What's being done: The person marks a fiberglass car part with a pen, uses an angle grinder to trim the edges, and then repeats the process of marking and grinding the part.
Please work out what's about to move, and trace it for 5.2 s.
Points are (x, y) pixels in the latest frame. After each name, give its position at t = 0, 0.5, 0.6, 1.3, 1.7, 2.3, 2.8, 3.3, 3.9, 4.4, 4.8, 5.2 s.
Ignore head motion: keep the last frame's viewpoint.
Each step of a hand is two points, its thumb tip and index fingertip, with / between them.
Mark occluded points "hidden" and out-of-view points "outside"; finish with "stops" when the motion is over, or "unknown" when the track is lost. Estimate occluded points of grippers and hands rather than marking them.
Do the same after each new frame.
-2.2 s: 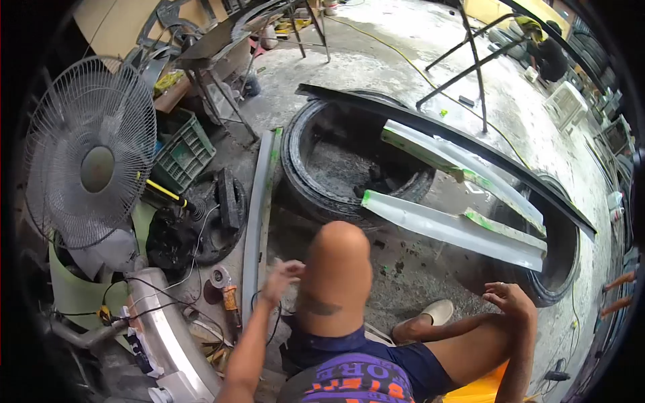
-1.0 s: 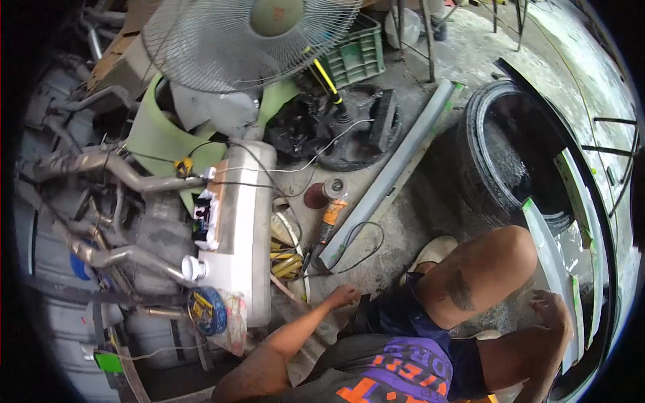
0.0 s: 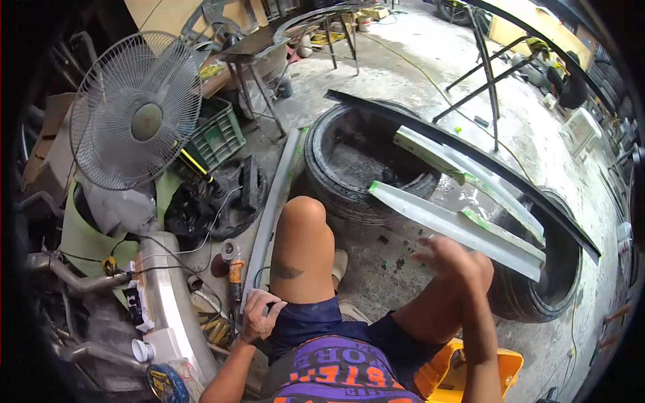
small metal knife blade: hidden hidden hidden hidden hidden hidden hidden hidden (244, 295) (317, 252) (375, 213) (367, 201)
left hand: (284, 304)/(276, 300) (303, 286)/(296, 291) (303, 290)/(297, 292) (232, 287)/(231, 287) (215, 323)/(215, 324) (275, 337)/(273, 337) (282, 343)/(280, 343) (298, 328)/(295, 324) (240, 295)/(239, 295) (370, 212)/(376, 218) (378, 215)/(381, 218) (366, 202)/(369, 201)
right hand: (413, 259)/(418, 243) (353, 317)/(363, 307) (356, 314)/(360, 296) (379, 225)/(381, 218) (364, 231)/(362, 226) (381, 237)/(378, 232) (413, 250)/(417, 248) (416, 258)/(421, 255) (368, 284)/(369, 268) (395, 277)/(397, 264) (414, 256)/(428, 246) (415, 233)/(433, 194)

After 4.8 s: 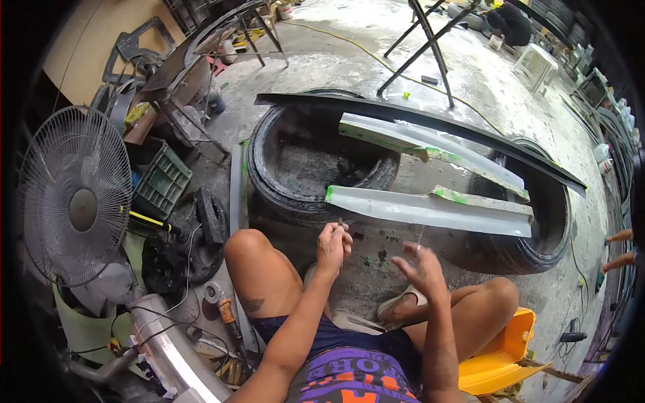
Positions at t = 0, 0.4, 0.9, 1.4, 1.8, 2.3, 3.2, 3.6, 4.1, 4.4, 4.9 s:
long gray fiberglass car part with green edges: (431, 210) (431, 210) (431, 210) (431, 210) (433, 210) (468, 224) (439, 224) (435, 222) stops
small metal knife blade: (339, 225) (327, 210) (350, 221) (356, 252) (329, 251) (316, 248) (304, 237) (326, 237) (331, 234) stops
left hand: (342, 227)/(347, 228) (326, 212)/(330, 209) (349, 218)/(355, 221) (355, 252)/(356, 248) (329, 256)/(331, 251) (321, 247)/(326, 250) (305, 240)/(310, 246) (324, 240)/(328, 240) (334, 233)/(337, 232) stops
right hand: (394, 263)/(407, 244) (389, 231)/(398, 182) (416, 194)/(425, 176) (393, 220)/(383, 232) (424, 205)/(414, 199) (493, 232)/(475, 218) (435, 241)/(416, 221) (429, 233)/(411, 217) (417, 224)/(409, 219) stops

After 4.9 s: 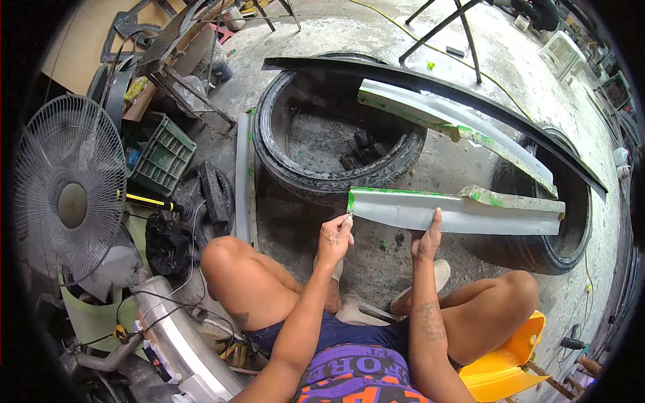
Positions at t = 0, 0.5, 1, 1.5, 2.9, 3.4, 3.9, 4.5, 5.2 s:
small metal knife blade: (348, 218) (348, 218) (345, 217) (344, 215) (347, 217) (344, 213) (333, 228) (384, 217) (394, 228)
left hand: (351, 218)/(352, 215) (351, 216)/(355, 219) (344, 218)/(347, 216) (343, 214)/(343, 211) (346, 217)/(348, 220) (346, 214)/(342, 220) (345, 230)/(337, 233) (385, 221)/(386, 223) (397, 227)/(391, 229)

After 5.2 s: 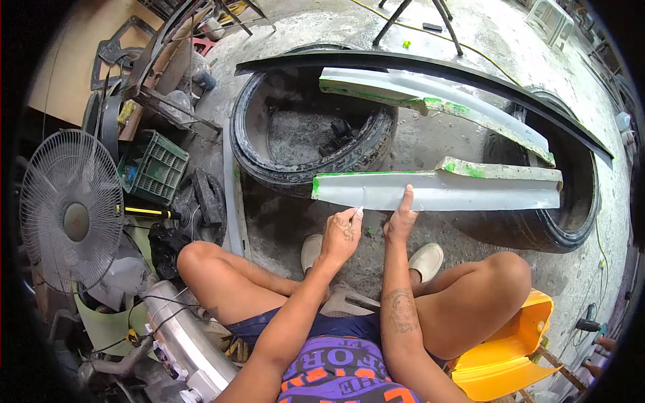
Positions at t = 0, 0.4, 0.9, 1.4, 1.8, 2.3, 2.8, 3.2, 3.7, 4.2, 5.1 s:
small metal knife blade: (359, 213) (360, 211) (360, 213) (359, 212) (362, 209) (362, 207) (362, 203) (363, 205) (366, 199) (367, 194) (354, 201)
left hand: (360, 211)/(357, 214) (360, 210)/(356, 221) (361, 211)/(359, 219) (361, 211)/(360, 213) (364, 209)/(359, 216) (363, 206)/(359, 216) (361, 207)/(368, 217) (361, 207)/(369, 215) (365, 194)/(366, 208) (363, 191)/(360, 196) (356, 203)/(347, 203)
right hand: (411, 188)/(409, 183) (409, 189)/(411, 183) (408, 188)/(409, 184) (409, 188)/(408, 183) (409, 188)/(409, 182) (409, 188)/(409, 183) (409, 188)/(410, 183) (409, 187)/(403, 183) (408, 186)/(416, 175) (415, 182)/(408, 177) (406, 184)/(395, 181)

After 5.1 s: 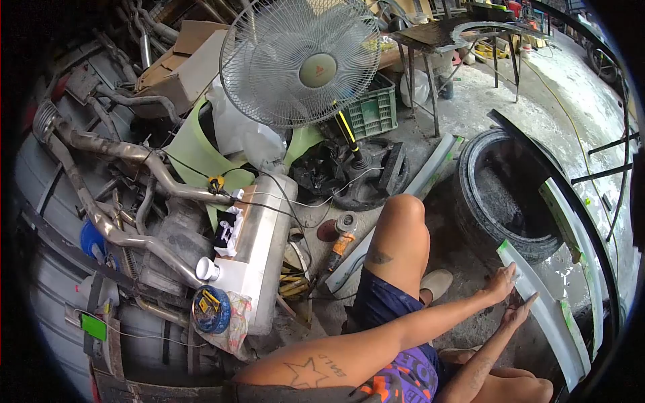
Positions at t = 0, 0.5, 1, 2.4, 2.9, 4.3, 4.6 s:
right hand: (537, 294)/(529, 287) (536, 295)/(526, 287) (536, 295)/(526, 287) (537, 296)/(526, 288) (548, 320)/(540, 310) (545, 311)/(536, 306) (546, 311)/(535, 308)

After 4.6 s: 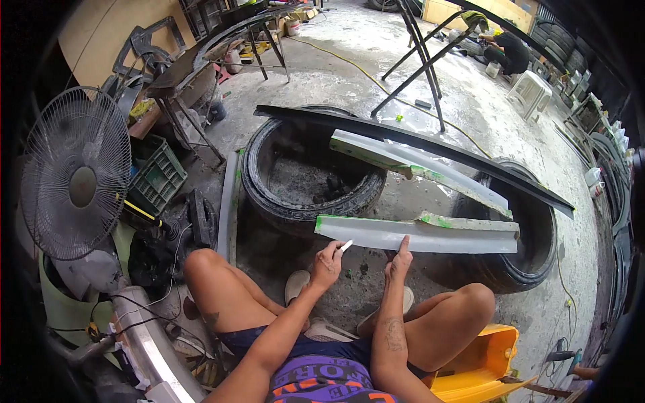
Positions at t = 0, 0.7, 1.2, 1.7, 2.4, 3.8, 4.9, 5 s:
small metal knife blade: (345, 247) (343, 248) (362, 254) (357, 252) (338, 248) (321, 265) stops
left hand: (339, 247)/(340, 241) (347, 252)/(349, 246) (349, 253)/(352, 248) (350, 254)/(353, 249) (332, 251)/(334, 246) (314, 274)/(315, 267) stops
right hand: (410, 236)/(396, 241) (409, 236)/(396, 240) (410, 237)/(397, 238) (409, 236)/(397, 238) (410, 237)/(396, 239) (462, 259)/(446, 249) (455, 254)/(440, 229) (453, 253)/(438, 238)

